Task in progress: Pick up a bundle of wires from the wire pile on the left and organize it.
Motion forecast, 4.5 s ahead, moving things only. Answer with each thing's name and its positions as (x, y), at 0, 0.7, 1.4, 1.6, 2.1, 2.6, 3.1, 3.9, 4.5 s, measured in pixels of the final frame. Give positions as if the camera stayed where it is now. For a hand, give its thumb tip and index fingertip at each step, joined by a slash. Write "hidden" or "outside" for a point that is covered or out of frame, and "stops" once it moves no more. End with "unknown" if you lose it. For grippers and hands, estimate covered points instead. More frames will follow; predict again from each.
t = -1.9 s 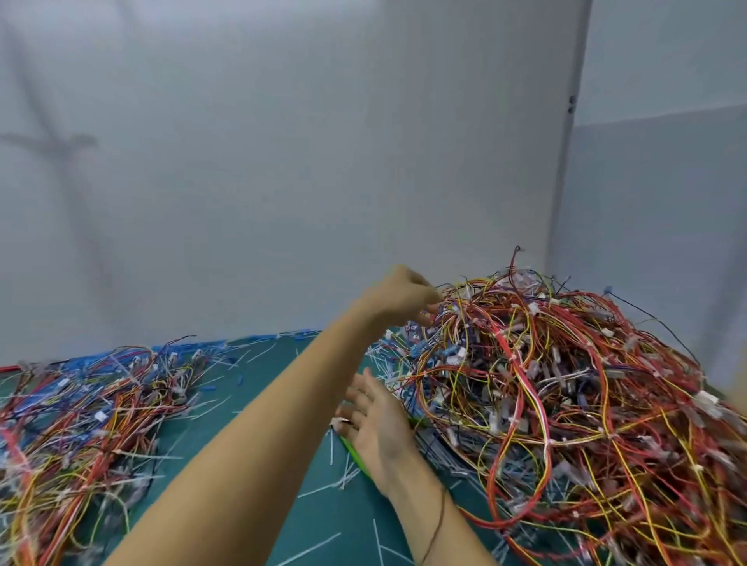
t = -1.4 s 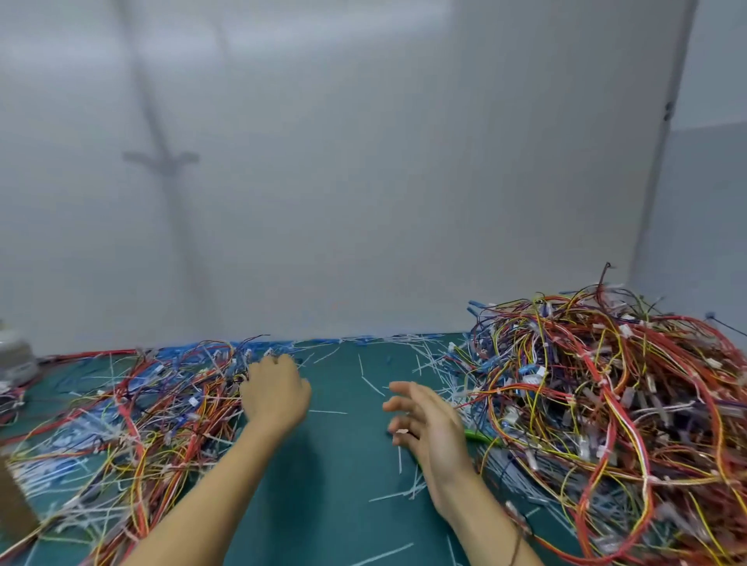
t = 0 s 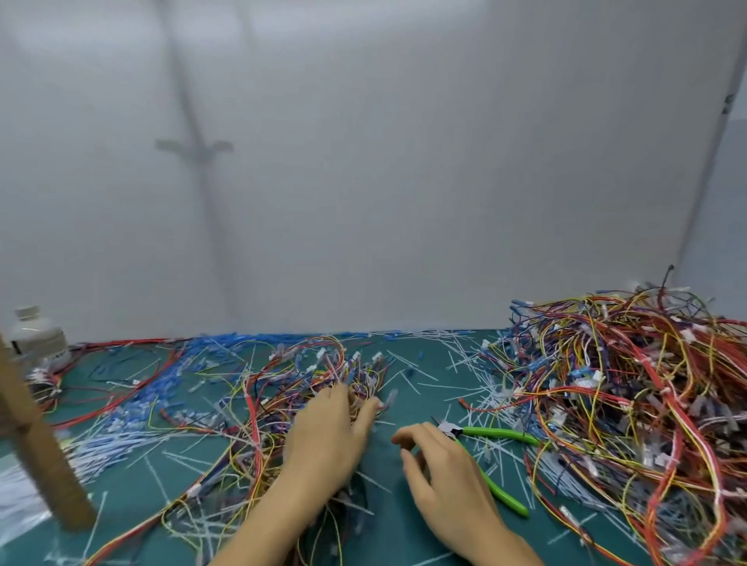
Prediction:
loose heap of multicolored wires: (286, 438) (299, 452) stops
thin wire bundle with blue terminals: hidden (241, 282) (277, 311) (286, 319) (306, 335) (279, 260) (430, 408) (510, 306) (556, 258)
left hand: (376, 394)/(354, 405) (211, 276)/(214, 274) (293, 355)/(304, 303) (332, 361)/(322, 364) (332, 335)/(323, 349) (309, 148)/(333, 159) (332, 353)/(347, 341) (231, 344)/(230, 327) (291, 396)/(283, 339)
right hand: (397, 448)/(385, 439) (398, 446)/(386, 444) (388, 446)/(377, 438) (388, 450)/(375, 442) (390, 445)/(377, 438) (405, 394)/(393, 387) (448, 348)/(426, 352) (546, 221)/(522, 217) (612, 143)/(575, 144)

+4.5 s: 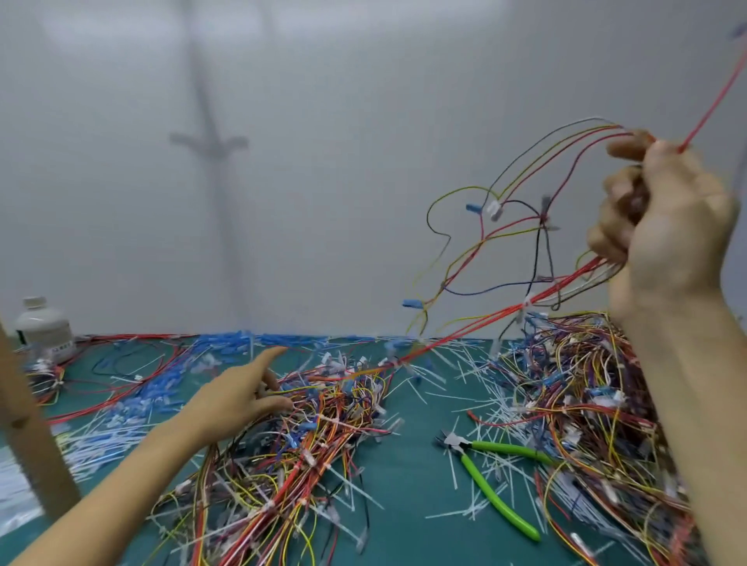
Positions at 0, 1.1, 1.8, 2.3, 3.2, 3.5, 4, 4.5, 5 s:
loose heap of multicolored wires: (292, 467) (292, 467) (290, 453) (203, 441) (225, 440) stops
thin wire bundle with blue terminals: (584, 268) (558, 288) (583, 266) (574, 287) (453, 318) (427, 300) (411, 288) (433, 307) (492, 303)
left hand: (295, 401)/(288, 341) (393, 369)/(395, 377) (361, 433)/(374, 404) (306, 397)/(318, 360) (390, 296)/(395, 299) (357, 271)/(355, 267) (289, 289)/(290, 284) (377, 286)/(372, 276) (379, 330)/(378, 338)
right hand: (651, 147)/(611, 147) (611, 172)/(577, 164) (640, 123)/(595, 113) (611, 156)/(575, 145) (463, 301)/(435, 322) (445, 310)/(424, 335) (468, 316)/(463, 313) (433, 323)/(423, 319) (513, 301)/(512, 307)

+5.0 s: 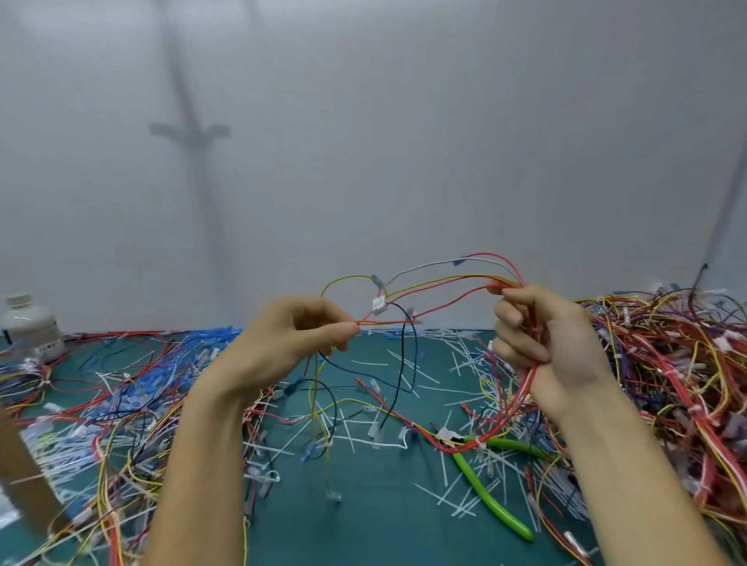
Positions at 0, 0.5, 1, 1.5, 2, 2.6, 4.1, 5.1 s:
loose heap of multicolored wires: (158, 455) (158, 455) (158, 455) (158, 455) (158, 455) (158, 455) (212, 456) (193, 444)
thin wire bundle with blue terminals: (479, 292) (419, 319) (471, 301) (365, 305) (202, 182) (218, 358) hidden hidden
red and yellow wire harness with zip ties: hidden hidden hidden hidden hidden hidden (309, 430) (337, 372)
left hand: (359, 324)/(359, 331) (390, 281)/(390, 279) (449, 360)/(422, 319) (347, 275)/(366, 293) (169, 136)/(174, 141) (278, 371)/(285, 359) (249, 354)/(253, 362) (240, 389)/(230, 355)
right hand: (501, 289)/(499, 296) (381, 315)/(372, 308) (463, 277)/(448, 277) (456, 290)/(439, 286) (419, 312)/(398, 312) (378, 349)/(358, 358) (341, 418)/(330, 425) (366, 277)/(363, 303)

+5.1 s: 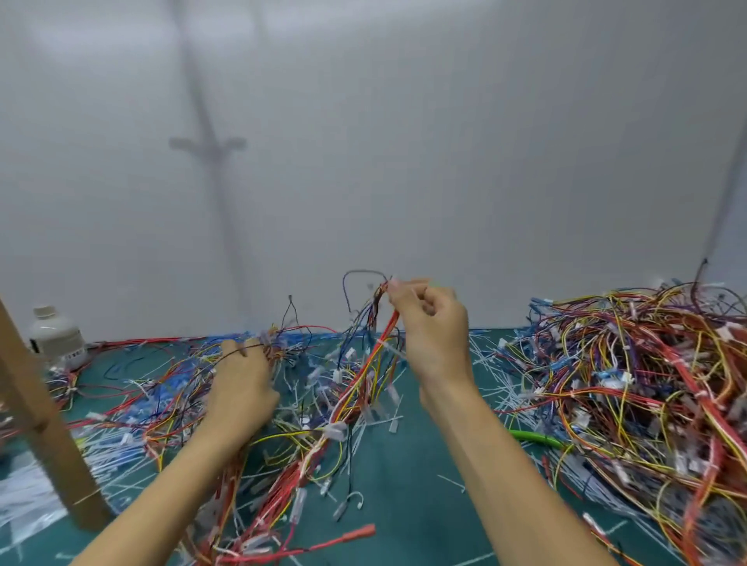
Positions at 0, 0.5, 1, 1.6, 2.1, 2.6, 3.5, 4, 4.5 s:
loose heap of multicolored wires: (233, 438) (251, 432) (219, 428) (215, 426) (215, 426) (215, 426) (215, 426) (215, 426) (213, 418)
red and yellow wire harness with zip ties: (365, 368) (441, 325) (487, 326) (479, 332) (471, 329) (496, 343) (497, 347) (507, 343) (527, 339)
left hand: (266, 389)/(255, 358) (357, 457)/(354, 362) (278, 435)/(277, 370) (373, 348)/(359, 346) (360, 296)/(362, 247) (382, 333)/(359, 293) (295, 302)/(300, 299) (365, 400)/(395, 394) (283, 409)/(303, 384)
right hand: (390, 278)/(387, 303) (472, 228)/(466, 228) (536, 218)/(523, 219) (478, 268)/(467, 268) (446, 312)/(451, 314) (474, 287)/(455, 295) (484, 286)/(468, 290) (508, 279)/(487, 287) (528, 275)/(511, 271)

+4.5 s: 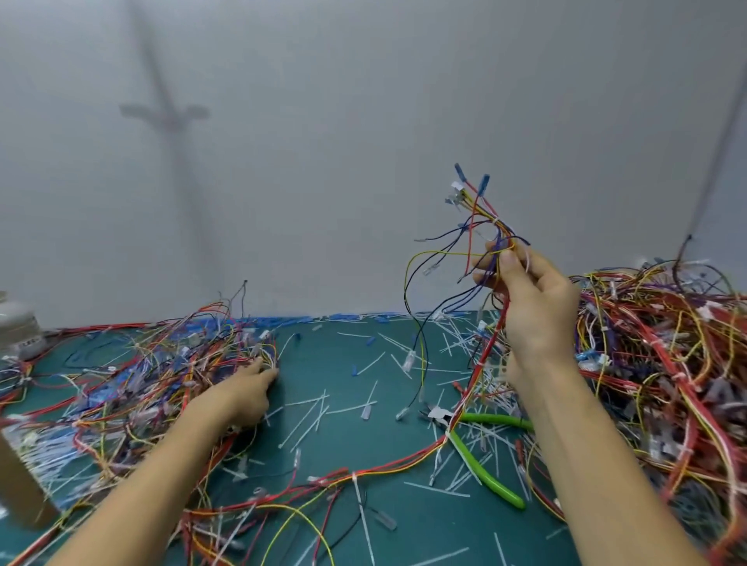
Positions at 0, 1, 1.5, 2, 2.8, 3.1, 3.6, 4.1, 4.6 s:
loose heap of multicolored wires: (169, 408) (171, 390) stops
red and yellow wire harness with zip ties: (502, 321) (354, 327) (370, 316) (419, 327) (371, 324) (387, 315) (429, 286) (463, 288) (460, 289)
left hand: (251, 397)/(274, 370) (340, 280)/(331, 275) (315, 259)/(321, 258) (418, 370)/(436, 318) (369, 284)/(370, 269) (398, 289)/(402, 263) (378, 327)/(387, 318) (367, 309)/(368, 320) (339, 249)/(347, 251)
right hand: (504, 252)/(486, 247) (367, 342)/(365, 350) (394, 350)/(389, 353) (452, 267)/(418, 288) (401, 323)/(405, 326) (421, 258)/(412, 250) (441, 252)/(437, 242) (474, 242)/(452, 232) (472, 242)/(445, 236)

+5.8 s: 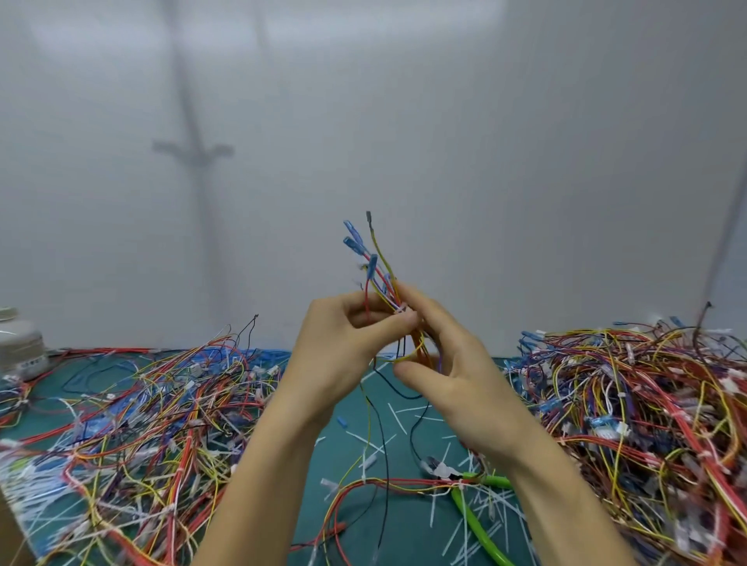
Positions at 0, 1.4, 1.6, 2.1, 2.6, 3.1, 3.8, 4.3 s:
red and yellow wire harness with zip ties: (414, 333) (499, 320) (502, 320) (457, 322) (399, 334) (376, 328) (367, 320) (410, 286)
left hand: (413, 317)/(413, 310) (385, 394)/(394, 360) (390, 368)/(387, 357) (441, 356)/(453, 352) (404, 315)/(403, 304) (370, 289)/(371, 270) (307, 284)/(301, 275) (320, 303)/(325, 298)
right hand: (397, 362)/(391, 279) (494, 291)/(479, 285) (502, 289)/(487, 283) (469, 292)/(446, 277) (431, 321)/(454, 276) (395, 382)/(387, 378) (392, 386)/(382, 370) (434, 327)/(420, 316)

